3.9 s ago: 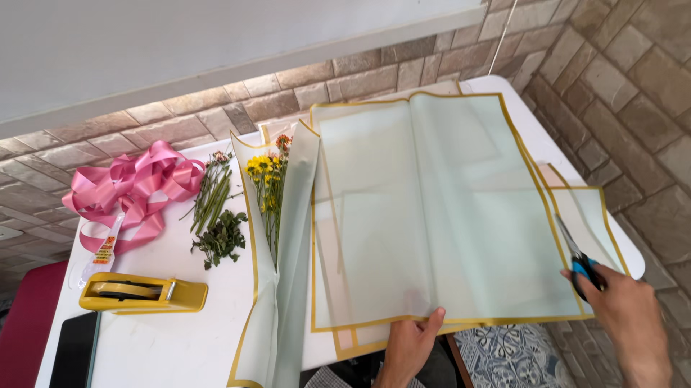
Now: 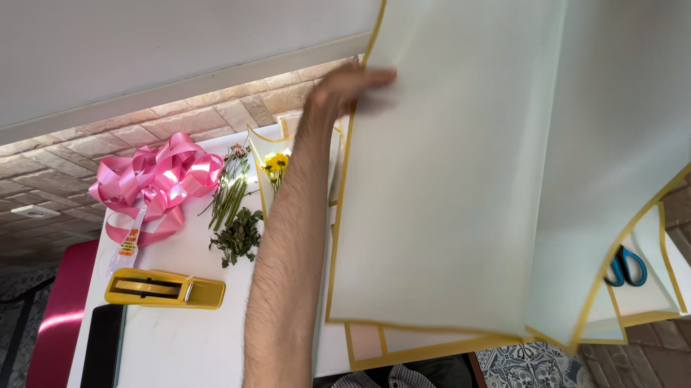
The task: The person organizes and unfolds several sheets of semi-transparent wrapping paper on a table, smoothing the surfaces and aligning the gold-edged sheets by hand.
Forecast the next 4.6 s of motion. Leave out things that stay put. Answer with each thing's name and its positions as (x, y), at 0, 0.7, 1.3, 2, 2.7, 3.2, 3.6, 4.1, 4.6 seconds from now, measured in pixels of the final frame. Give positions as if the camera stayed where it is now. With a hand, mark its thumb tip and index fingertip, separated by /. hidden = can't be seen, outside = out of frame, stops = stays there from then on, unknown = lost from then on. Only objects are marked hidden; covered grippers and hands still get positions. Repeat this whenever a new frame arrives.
pale green gold-edged wrapping sheet: (507, 162) (457, 252) (465, 250) (459, 241) stops
left hand: (396, 74)/(392, 79) (447, 167)/(441, 147) (445, 153)/(447, 127) (453, 149)/(448, 125) (451, 148)/(449, 124) (453, 213)/(451, 175) (447, 213)/(446, 175) (447, 213)/(444, 173) (447, 213)/(440, 175)
right hand: (545, 24)/(556, 20) (480, 130)/(493, 106) (467, 147)/(471, 125) (468, 144)/(472, 124) (470, 143)/(475, 124) (470, 191)/(467, 168) (473, 193)/(476, 169) stops

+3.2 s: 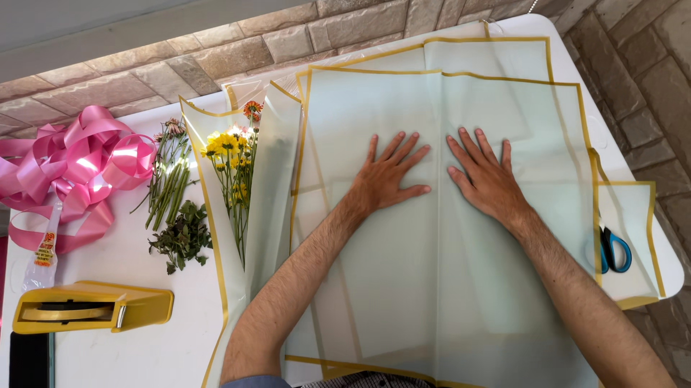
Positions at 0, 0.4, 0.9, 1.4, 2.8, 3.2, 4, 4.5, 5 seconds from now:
left hand: (430, 191)/(428, 148) (423, 192)/(423, 148) (424, 191)/(420, 146) (423, 192)/(417, 148) (425, 167)/(421, 130) (424, 159)/(430, 132) (421, 229)/(421, 187) (420, 228)/(418, 185) (419, 229)/(415, 186)
right hand: (449, 168)/(446, 140) (452, 169)/(455, 142) (453, 169)/(458, 140) (453, 169)/(459, 141) (447, 148)/(450, 122) (450, 155)/(453, 127) (435, 217)/(441, 185) (436, 218)/(446, 186) (440, 219)/(451, 188)

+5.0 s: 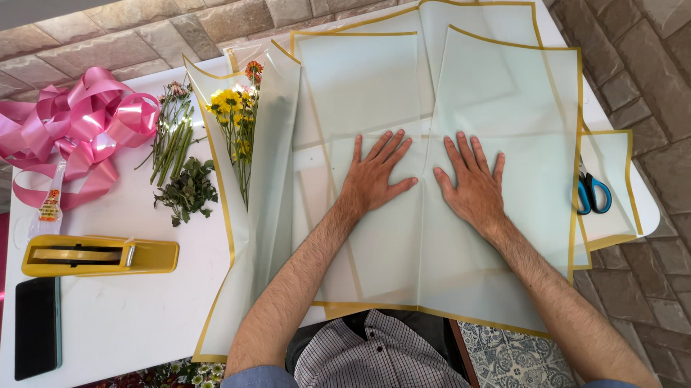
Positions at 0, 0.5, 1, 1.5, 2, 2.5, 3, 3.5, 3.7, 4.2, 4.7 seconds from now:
pale green gold-edged wrapping sheet: (421, 172) (420, 172) (413, 168) (414, 165) (413, 165) (410, 165) (392, 169) (376, 169) (366, 170) (353, 167) (353, 169)
left hand: (416, 181)/(411, 141) (413, 176)/(414, 140) (416, 238)/(421, 203) (414, 237)/(418, 200) (415, 237)/(418, 201) (414, 237)/(419, 201) (419, 288)/(420, 251) (416, 287)/(417, 249) (417, 288)/(416, 250) (412, 307)/(416, 260) (407, 295)/(416, 272)
right hand: (436, 169)/(445, 141) (440, 166)/(451, 136) (430, 226)/(426, 193) (431, 225)/(428, 193) (436, 227)/(434, 195) (443, 229)/(440, 195) (427, 283)/(421, 245) (430, 281)/(424, 246) (436, 284)/(433, 248) (436, 312)/(441, 252) (459, 305)/(444, 286)

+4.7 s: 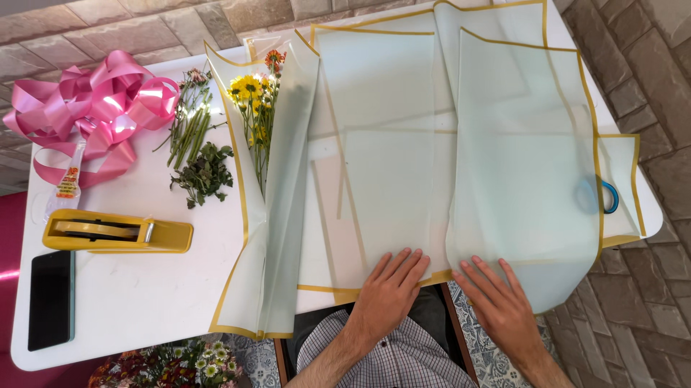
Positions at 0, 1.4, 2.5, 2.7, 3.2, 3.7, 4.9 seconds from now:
pale green gold-edged wrapping sheet: (369, 156) (358, 211) (415, 186) (418, 183) (410, 178) (419, 171) (399, 166)
left hand: (418, 281)/(427, 258) (296, 345)/(294, 321) (397, 222)/(382, 197) (408, 202)/(390, 170) (410, 185)/(411, 159) (397, 158)/(390, 132) (406, 113)/(392, 100)
right hand: (468, 293)/(455, 274) (437, 229)/(430, 204) (472, 210)/(492, 168) (478, 189)/(496, 160) (467, 193)/(455, 171) (480, 183)/(480, 157) (404, 214)/(380, 174)

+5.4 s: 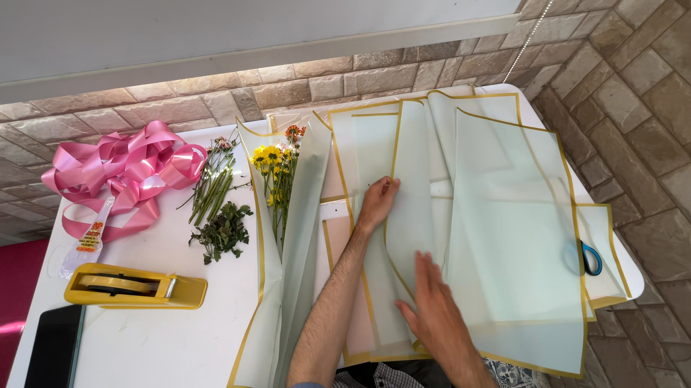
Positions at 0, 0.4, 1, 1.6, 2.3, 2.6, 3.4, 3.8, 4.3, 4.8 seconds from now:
left hand: (397, 180)/(392, 195) (382, 180)/(377, 189) (385, 185)/(371, 190) (366, 196)/(361, 197) (388, 177)/(387, 181) (386, 179)/(387, 162) (440, 261)/(419, 227) (455, 297)/(430, 254) (464, 329)/(439, 275) (417, 331)/(423, 303)
right hand: (399, 304)/(418, 256) (361, 325)/(377, 286) (385, 228)/(388, 199) (381, 224)/(375, 200) (389, 214)/(381, 195) (402, 199)/(386, 188) (384, 166)/(395, 175) (385, 160)/(392, 137) (372, 161)/(371, 138) (371, 143)/(368, 125)

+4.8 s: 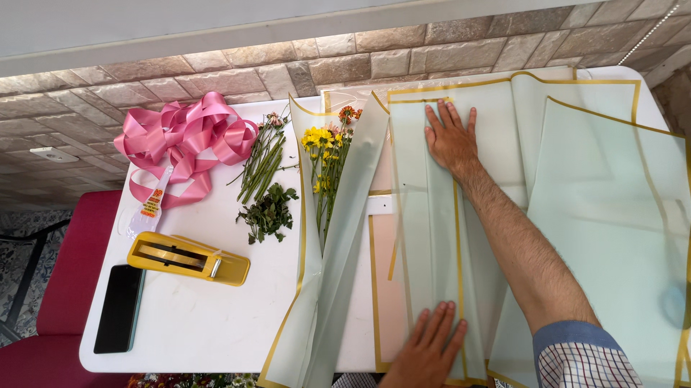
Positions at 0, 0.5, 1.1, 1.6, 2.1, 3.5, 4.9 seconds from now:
pale green gold-edged wrapping sheet: (434, 232) (429, 215) (425, 204) (439, 207) (431, 201) (425, 204) (424, 217)
left hand: (452, 350)/(463, 321) (421, 295)/(413, 262) (442, 297)/(433, 257) (433, 290)/(419, 249) (438, 283)/(408, 263) (448, 314)/(408, 242) (418, 308)/(411, 273)
right hand: (428, 129)/(428, 108) (441, 165)/(434, 135) (427, 230)/(408, 205) (442, 207)/(428, 180) (439, 191)/(423, 172) (436, 203)/(409, 182) (446, 213)/(419, 197)

